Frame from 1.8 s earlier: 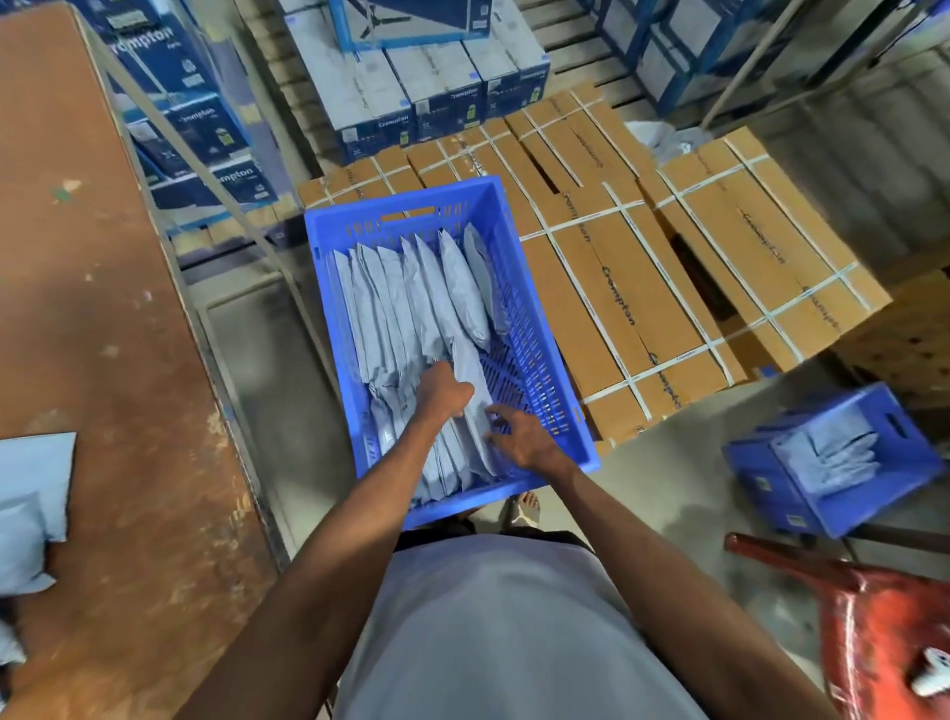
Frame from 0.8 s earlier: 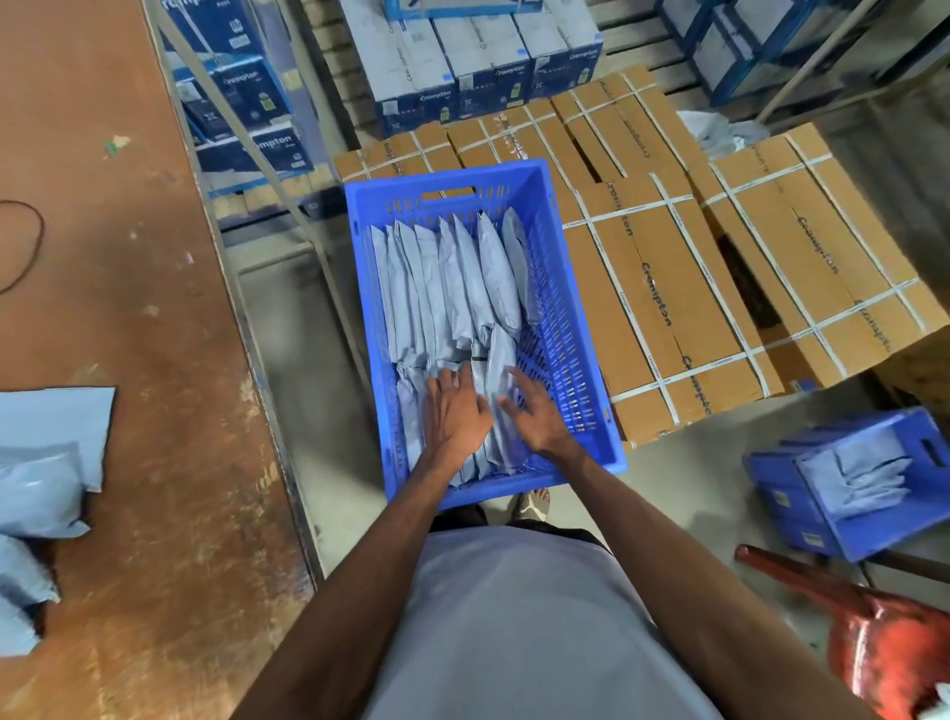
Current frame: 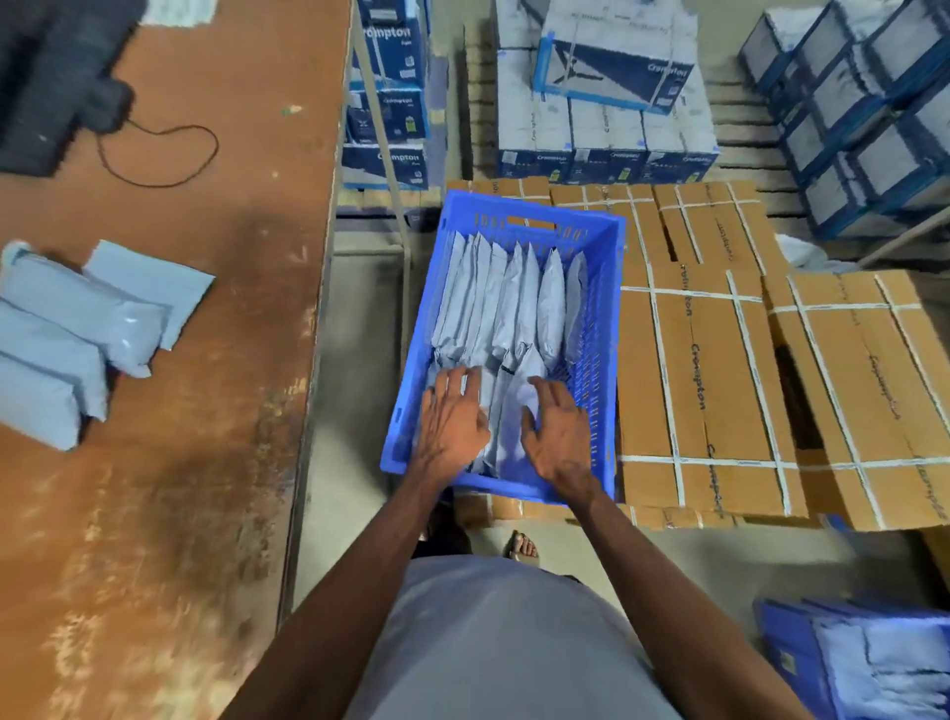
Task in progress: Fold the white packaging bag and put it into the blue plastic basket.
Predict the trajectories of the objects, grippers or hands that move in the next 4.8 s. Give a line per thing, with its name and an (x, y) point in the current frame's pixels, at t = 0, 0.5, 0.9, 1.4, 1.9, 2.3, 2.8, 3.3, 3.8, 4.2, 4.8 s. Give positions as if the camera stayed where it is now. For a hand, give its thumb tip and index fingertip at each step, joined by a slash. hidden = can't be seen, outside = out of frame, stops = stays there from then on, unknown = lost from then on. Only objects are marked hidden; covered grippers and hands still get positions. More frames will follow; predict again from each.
white packaging bag: (33, 402) (33, 402) (33, 402) (33, 402) outside (46, 564) (175, 609) (184, 598) (192, 582) (187, 588) (181, 590)
left hand: (476, 418)/(474, 372) (376, 486)/(343, 439) (221, 533)/(174, 495) (90, 454)/(26, 429) (36, 476)/(33, 465) (112, 567)/(99, 553) (182, 605)/(143, 583) (175, 597)/(140, 567) (177, 591)/(139, 562) (170, 593)/(132, 564) (147, 619)/(107, 591)
right hand: (527, 409)/(532, 385) (430, 454)/(424, 411) (263, 486)/(254, 441) (120, 447)/(99, 404) (43, 429)/(61, 390) (145, 484)/(119, 484) (196, 548)/(180, 518) (205, 558)/(183, 525) (204, 554)/(183, 520) (195, 561)/(180, 521) (169, 575)/(152, 541)

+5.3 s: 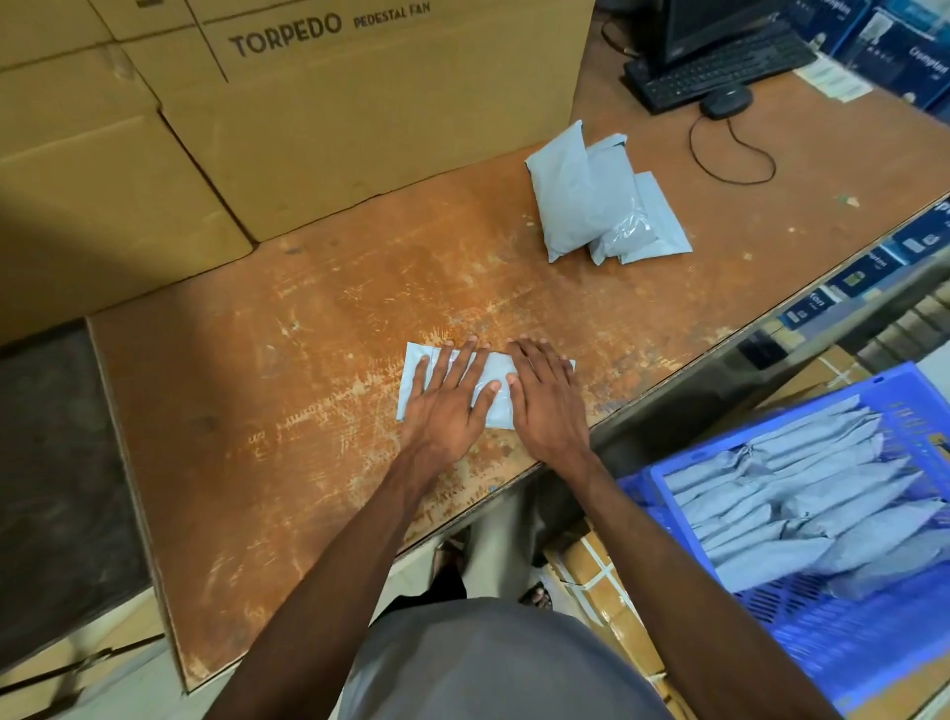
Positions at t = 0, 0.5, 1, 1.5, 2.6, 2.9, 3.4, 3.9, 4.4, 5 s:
white packaging bag: (484, 386) (489, 392) (504, 371) (475, 388) (477, 387) (471, 387) (466, 383) (461, 389) (462, 393) (593, 383)
left hand: (487, 384)/(479, 347) (494, 383)/(494, 340) (473, 398)/(484, 355) (489, 379)/(481, 347) (489, 378)/(483, 341) (485, 383)/(478, 344) (484, 379)/(477, 343) (470, 387)/(455, 348) (469, 384)/(457, 347) (536, 403)/(539, 363)
right hand: (515, 375)/(516, 344) (534, 387)/(543, 360) (547, 399)/(534, 360) (526, 374)/(527, 348) (518, 376)/(518, 346) (511, 384)/(511, 354) (511, 380)/(510, 349) (498, 395)/(496, 362) (488, 421)/(494, 365) (623, 410)/(611, 382)

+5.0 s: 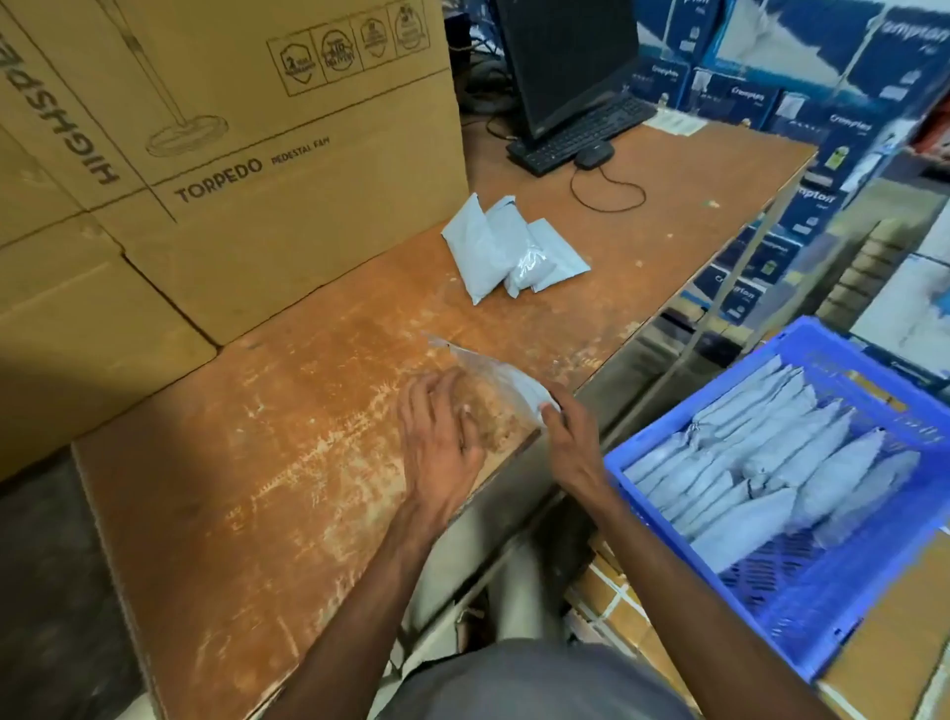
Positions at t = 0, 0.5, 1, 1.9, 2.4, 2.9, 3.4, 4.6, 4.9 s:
white packaging bag: (505, 382) (715, 420) (822, 482) (774, 514) (768, 522) (754, 513) (754, 513) hidden hidden
left hand: (462, 410)/(456, 375) (708, 449)/(692, 426) (790, 504)/(800, 490) (769, 512)/(772, 498) (731, 513)/(765, 505) (733, 515)/(758, 495) (690, 473)/(707, 434) (493, 289)/(469, 263) (488, 299)/(477, 284)
right hand: (542, 400)/(533, 383) (713, 482)/(712, 459) (799, 540)/(792, 522) (742, 555)/(752, 555) (732, 555)/(750, 555) (759, 552)/(780, 547) (744, 498)/(758, 470) (514, 296)/(514, 271) (499, 275)/(508, 273)

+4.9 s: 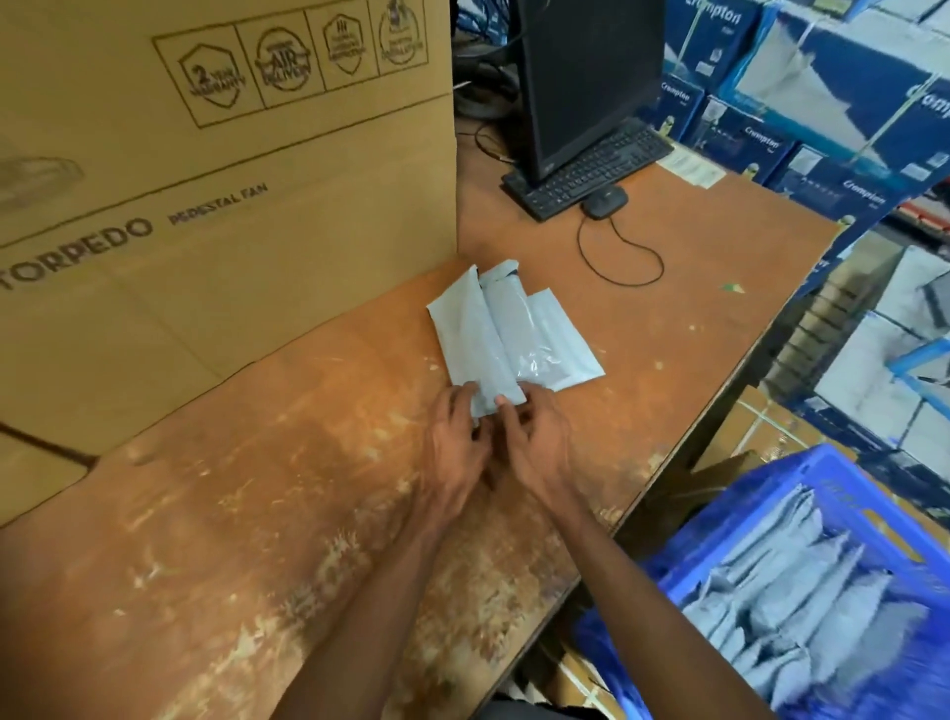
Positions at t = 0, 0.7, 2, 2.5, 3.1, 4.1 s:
white packaging bag: (473, 343) (490, 638) (292, 670) (290, 656) (289, 681) (295, 670)
left hand: (486, 420)/(471, 391) (470, 574)/(455, 531) (316, 586)/(310, 540) (315, 584)/(305, 533) (289, 582)/(279, 532) (295, 591)/(287, 535)
right hand: (505, 396)/(513, 384) (534, 543)/(533, 510) (356, 561)/(362, 524) (360, 561)/(355, 515) (336, 576)/(330, 520) (338, 571)/(328, 525)

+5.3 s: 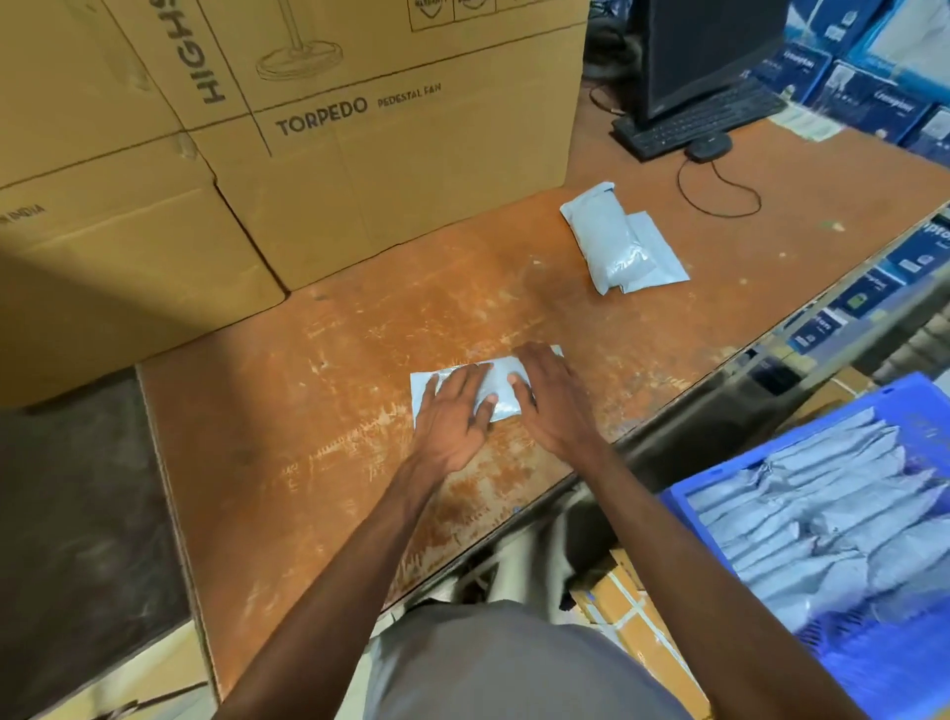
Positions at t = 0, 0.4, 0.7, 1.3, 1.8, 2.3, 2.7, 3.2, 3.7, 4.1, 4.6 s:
white packaging bag: (490, 387) (495, 381) (494, 380) (502, 392) (498, 387) (487, 383) (488, 382) (494, 384) (491, 387) (496, 388) (619, 380)
left hand: (487, 393)/(486, 368) (490, 382)/(482, 347) (489, 376)/(482, 344) (482, 389)/(488, 348) (478, 429)/(477, 398) (485, 376)/(479, 343) (485, 374)/(479, 344) (482, 374)/(474, 341) (470, 394)/(462, 348) (475, 405)/(475, 334) (586, 371)/(612, 357)
right hand: (518, 375)/(520, 354) (519, 378)/(524, 347) (516, 372)/(522, 345) (523, 388)/(524, 343) (520, 408)/(528, 383) (514, 375)/(517, 351) (514, 373)/(517, 348) (516, 378)/(525, 347) (522, 395)/(534, 352) (515, 409)/(532, 349) (625, 401)/(635, 381)

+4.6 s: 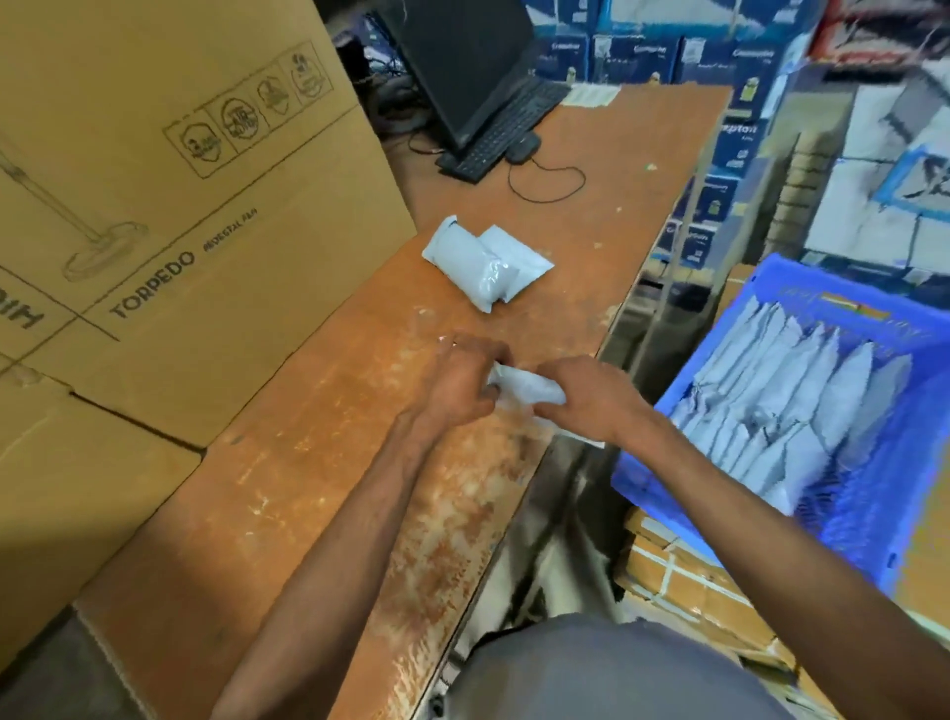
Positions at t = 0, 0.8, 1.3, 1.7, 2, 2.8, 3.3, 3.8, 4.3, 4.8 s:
white packaging bag: (520, 387) (827, 425) (826, 479) (810, 488) (792, 488) (764, 494) (778, 499) (806, 468) stops
left hand: (488, 395)/(505, 371) (803, 449)/(815, 421) (774, 474)/(787, 470) (760, 477)/(809, 473) (765, 462)/(786, 472) (798, 478)/(792, 472) (798, 469)/(817, 466) (770, 450)/(785, 434) (680, 453)/(674, 420) (559, 372)/(548, 344)
right hand: (532, 404)/(534, 381) (824, 468)/(845, 452) (813, 517)/(846, 516) (794, 521)/(800, 520) (782, 512)/(793, 517) (745, 491)/(798, 508) (760, 502)/(806, 512) (785, 487)/(822, 483) (742, 456)/(742, 430) (592, 364)/(590, 329)

